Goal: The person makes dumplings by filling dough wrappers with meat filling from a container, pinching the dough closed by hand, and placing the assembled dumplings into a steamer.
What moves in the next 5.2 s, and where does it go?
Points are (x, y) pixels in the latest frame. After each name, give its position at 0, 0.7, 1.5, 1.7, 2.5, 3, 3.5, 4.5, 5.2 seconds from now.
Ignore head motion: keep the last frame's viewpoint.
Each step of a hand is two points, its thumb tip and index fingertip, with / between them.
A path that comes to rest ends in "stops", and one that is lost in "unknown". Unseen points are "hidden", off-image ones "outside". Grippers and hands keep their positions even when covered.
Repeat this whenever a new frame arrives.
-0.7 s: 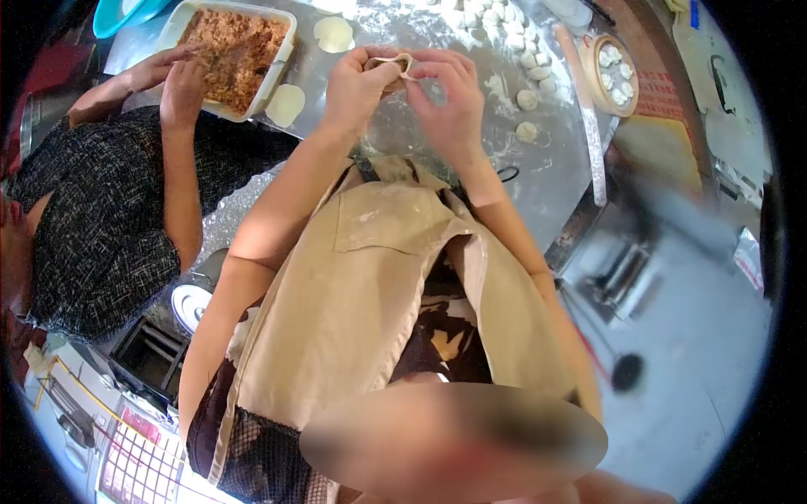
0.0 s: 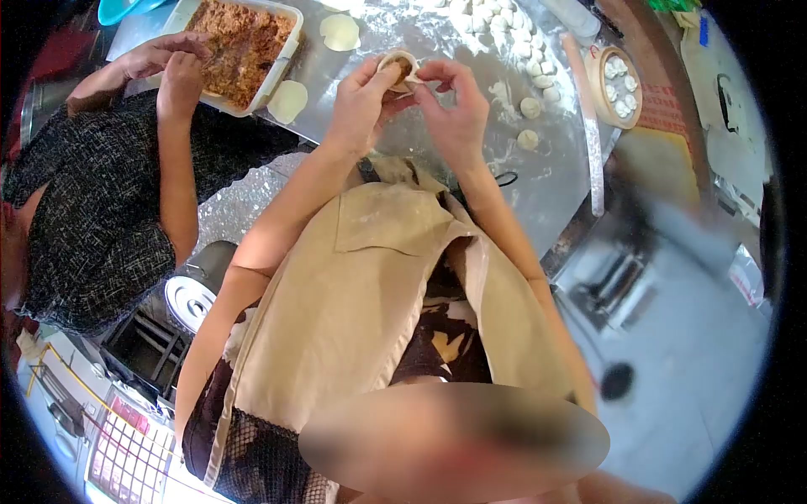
left hand: (393, 67)/(407, 60) (389, 58)/(401, 45) (386, 54)/(403, 40) (385, 59)/(400, 45) (383, 58)/(393, 45) (387, 59)/(399, 47) (369, 41)/(395, 40) (387, 49)/(401, 70) (368, 37)/(411, 66)
right hand: (418, 81)/(424, 71) (420, 83)/(424, 73) (417, 74)/(421, 69) (415, 73)/(420, 67) (397, 82)/(398, 72) (404, 78)/(402, 69) (406, 68)/(410, 62) (410, 81)/(408, 72) (404, 87)/(411, 75)

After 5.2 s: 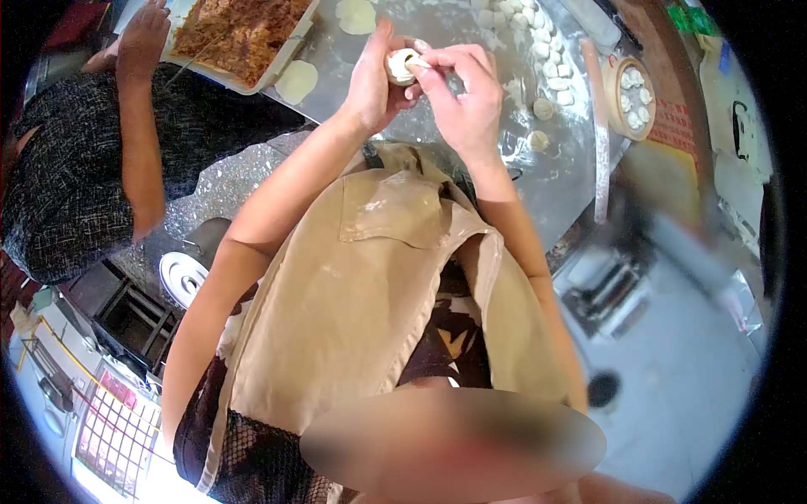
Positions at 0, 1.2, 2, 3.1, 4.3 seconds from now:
meat-filled dumpling: (403, 66) (428, 58) (469, 86) (522, 114) (552, 128)
round flat dough wrapper: (356, 16) (356, 16) (356, 16) (357, 10) (503, 53)
left hand: (386, 21)/(428, 54) (398, 22)/(449, 52) (458, 41)/(484, 89) (360, 11)/(337, 9) (488, 21)/(505, 19)
right hand: (419, 75)/(428, 63) (449, 75)/(464, 68) (484, 105)/(491, 99) (531, 125)/(531, 113) (510, 52)/(495, 42)

